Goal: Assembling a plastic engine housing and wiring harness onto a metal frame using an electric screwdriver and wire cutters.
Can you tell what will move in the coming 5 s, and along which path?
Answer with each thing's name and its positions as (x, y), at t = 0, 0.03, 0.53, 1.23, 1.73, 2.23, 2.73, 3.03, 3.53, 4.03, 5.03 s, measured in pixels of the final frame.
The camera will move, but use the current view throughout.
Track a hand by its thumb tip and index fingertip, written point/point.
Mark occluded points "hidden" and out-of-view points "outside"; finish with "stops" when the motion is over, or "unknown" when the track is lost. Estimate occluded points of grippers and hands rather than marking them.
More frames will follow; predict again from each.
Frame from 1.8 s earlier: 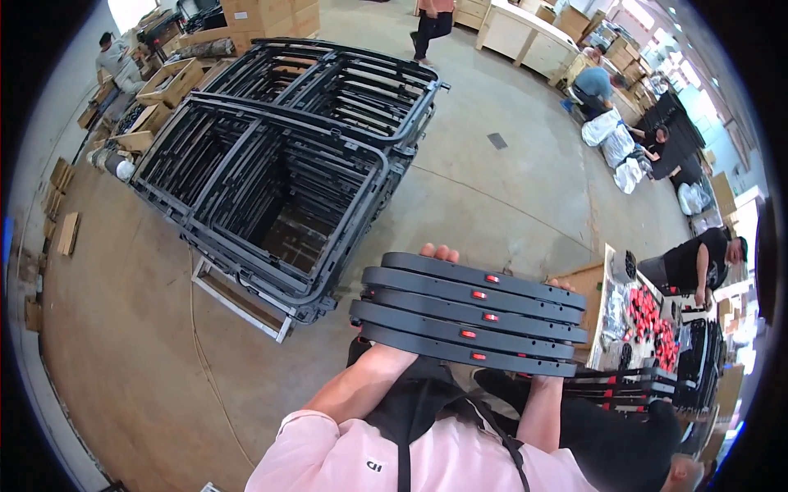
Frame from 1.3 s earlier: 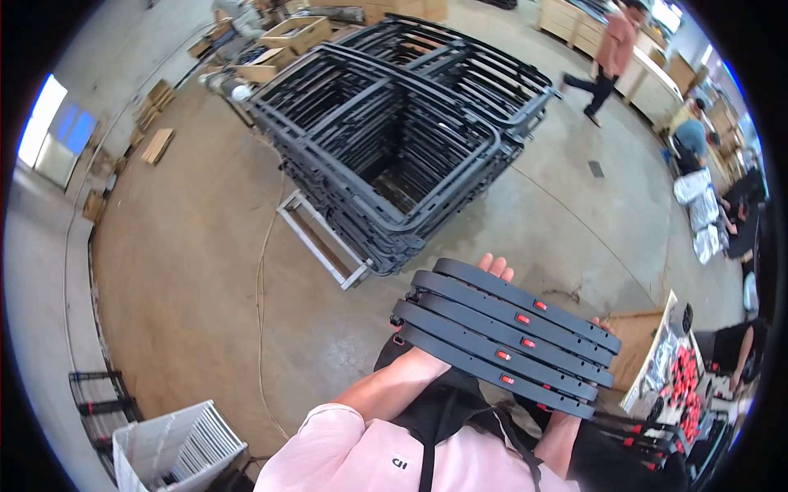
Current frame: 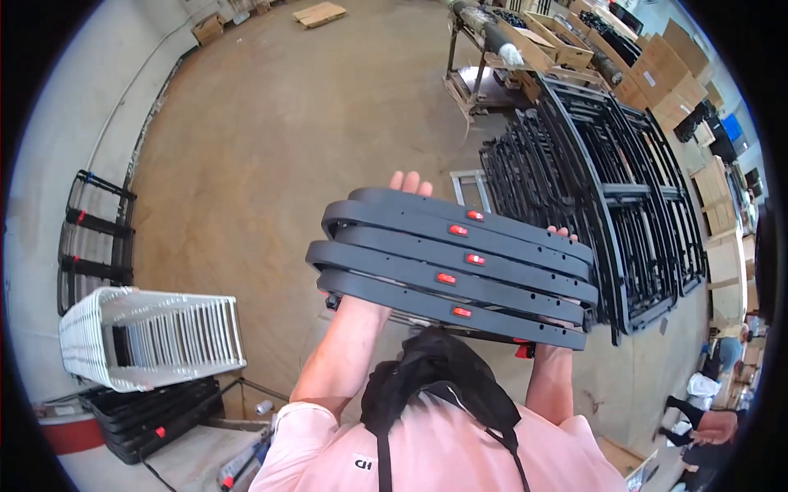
stack of black metal frames with red clips: (456, 258) (449, 241) (390, 90) (406, 7) outside outside (459, 2) (473, 5) stops
black metal frame with red clips: (453, 311) (448, 299) (402, 159) (406, 54) (415, 33) (428, 27) (448, 29) (464, 31) (462, 42) (465, 41) (469, 49)
left hand: (385, 202)/(408, 178) (378, 187)/(399, 166) (336, 61)/(355, 56) outside outside outside outside (466, 1)/(474, 4) outside outside outside
right hand: (576, 264)/(565, 234) (572, 253)/(559, 223) (499, 118)/(490, 96) (481, 37)/(479, 29) (474, 26)/(476, 23) (475, 21)/(479, 19) (493, 26)/(497, 23) (497, 27)/(498, 26) (458, 47)/(454, 49) (444, 53)/(442, 59) (401, 61)/(402, 66)

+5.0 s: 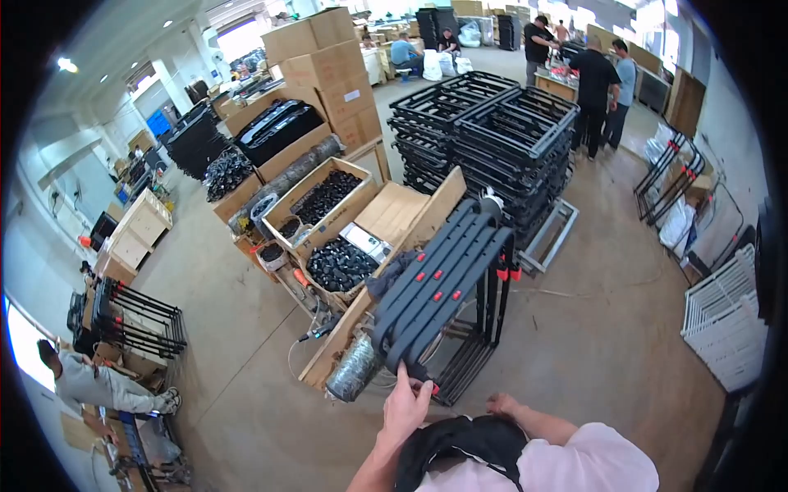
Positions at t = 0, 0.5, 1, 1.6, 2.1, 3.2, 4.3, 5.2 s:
black metal frame with red clips: (458, 299) (467, 320) (507, 344) (463, 377) (415, 305) (307, 228) (322, 265) (342, 279)
black pneumatic drill with hose: hidden hidden hidden hidden hidden (275, 311) (275, 311) (313, 337)
left hand: (424, 390)/(394, 369) (465, 372)/(443, 366) (502, 393)/(483, 391) (378, 457)/(373, 442) (271, 402)/(276, 407) (214, 240)/(212, 245) (234, 227)/(234, 224) (226, 217)/(226, 212)
right hand: (477, 412)/(476, 409) (466, 405)/(463, 413) (445, 413)/(441, 425) (444, 410)/(434, 417) (505, 455)/(482, 448) (270, 294)/(279, 282) (295, 325)/(295, 323) (309, 348)/(316, 355)

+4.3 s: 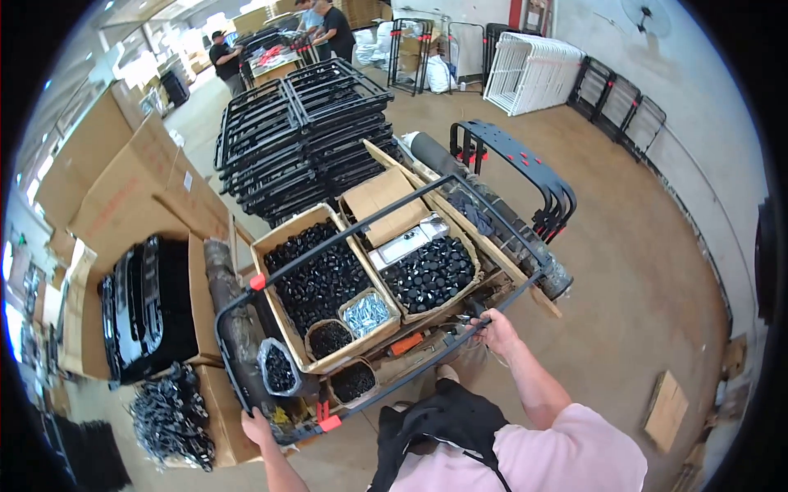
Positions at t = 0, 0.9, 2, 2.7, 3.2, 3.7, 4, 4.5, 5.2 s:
black pneumatic drill with hose: (465, 325) (482, 315) (542, 320) (584, 242) (578, 239) (574, 243) (573, 240) (568, 211) (465, 135)
left hand: (254, 406)/(246, 407) (244, 407)/(231, 405) (468, 290)/(472, 286) (583, 227)/(582, 233) (573, 231)/(574, 235) (571, 233)/(571, 238) (576, 231)/(575, 237) (568, 200)/(567, 210) (465, 124)/(466, 134)
right hand: (490, 310)/(481, 317) (486, 328)/(490, 326) (545, 337)/(551, 335) (573, 259)/(576, 268) (567, 257)/(575, 273) (563, 265)/(567, 272) (567, 266)/(567, 269) (558, 231)/(559, 237) (462, 149)/(468, 158)

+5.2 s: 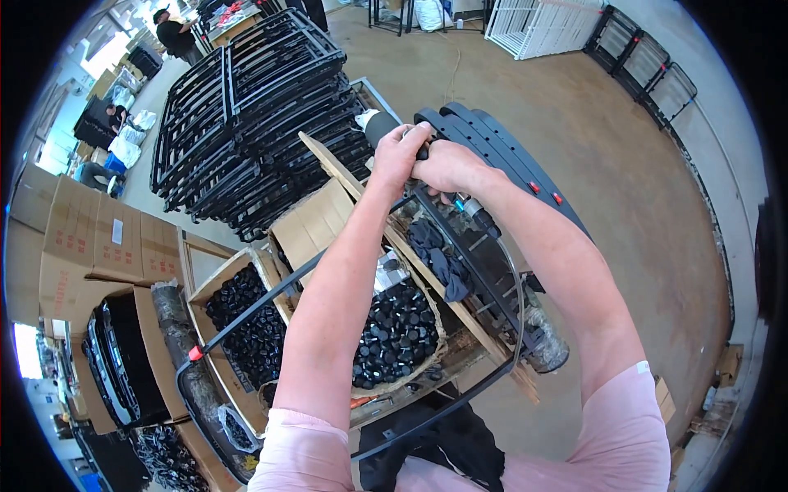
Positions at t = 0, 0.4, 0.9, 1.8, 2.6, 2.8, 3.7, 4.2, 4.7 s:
black pneumatic drill with hose: (424, 154) (415, 153) (422, 158) (423, 158) (277, 381) (254, 394) (238, 383) stops
left hand: (428, 124)/(431, 138) (419, 126)/(424, 140) (422, 134)/(426, 150) (373, 208)/(375, 203) (254, 372)/(282, 371) (243, 388)/(259, 385) (228, 374)/(240, 381) (229, 372)/(238, 378) (229, 368)/(234, 376)
right hand: (420, 173)/(432, 185) (413, 173)/(430, 185) (413, 180)/(435, 189) (416, 181)/(421, 186) (297, 399)/(282, 369) (279, 415)/(257, 391) (252, 403)/(240, 380) (254, 401)/(240, 375) (252, 398)/(240, 371)

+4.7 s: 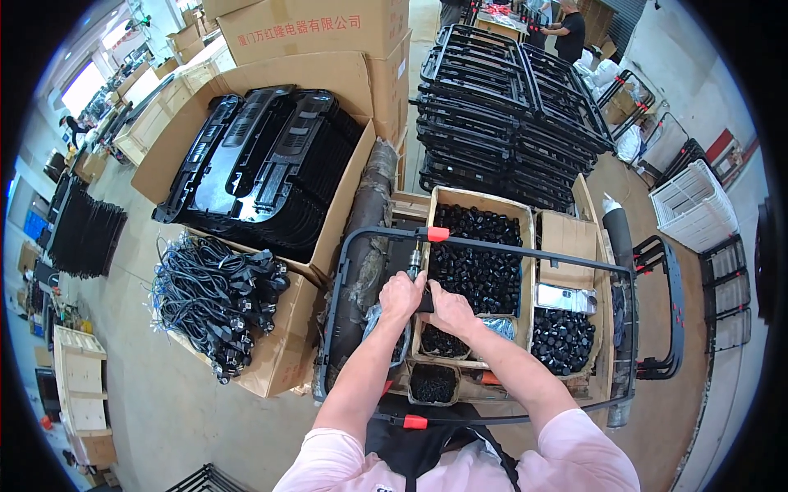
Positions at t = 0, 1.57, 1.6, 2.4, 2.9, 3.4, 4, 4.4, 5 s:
black pneumatic drill with hose: (420, 288) (415, 294) (415, 294) (431, 296) (430, 291) (432, 286) (434, 288) (435, 293) (439, 317)
left hand: (424, 274)/(404, 284) (420, 283)/(400, 289) (421, 284)/(401, 291) (436, 282)/(414, 291) (436, 278)/(415, 286) (438, 273)/(416, 279) (443, 276)/(419, 282) (444, 282)/(419, 286) (445, 308)/(423, 314)
right hand: (423, 317)/(434, 286) (420, 325)/(425, 301) (421, 325)/(427, 302) (435, 325)/(446, 298) (435, 320)/(446, 292) (438, 312)/(448, 285) (438, 317)/(442, 295) (439, 322)/(443, 300) (444, 354)/(450, 324)

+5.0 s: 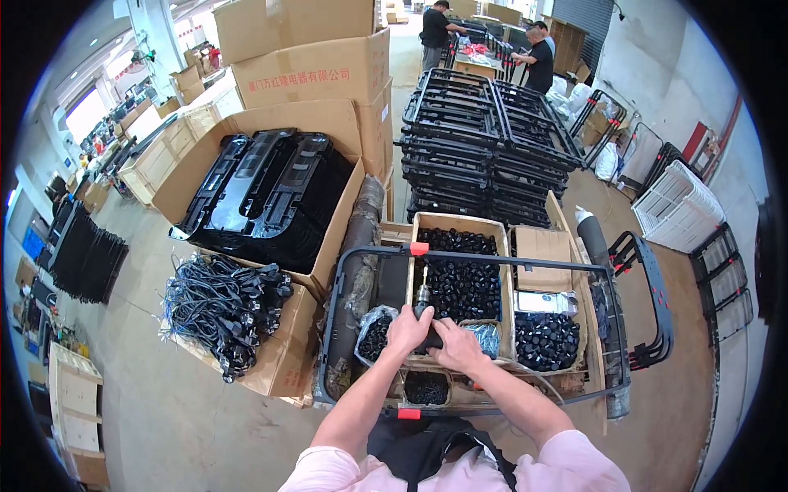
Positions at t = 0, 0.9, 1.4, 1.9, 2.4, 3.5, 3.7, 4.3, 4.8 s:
black pneumatic drill with hose: (425, 320) (398, 461) (392, 451) (390, 446) (391, 440) (392, 455) (403, 452) (403, 446) (404, 442)
left hand: (430, 312)/(412, 321) (403, 453)/(398, 457) (396, 443)/(390, 447) (394, 438)/(386, 442) (395, 431)/(386, 434) (399, 448)/(392, 451) (408, 447)/(402, 450) (408, 439)/(401, 443) (412, 434)/(398, 436)
right hand: (432, 352)/(435, 324) (418, 482)/(412, 458) (404, 477)/(406, 451) (400, 475)/(409, 455) (402, 468)/(406, 448) (405, 482)/(407, 461) (411, 480)/(416, 457) (415, 474)/(420, 453) (414, 469)/(421, 448)

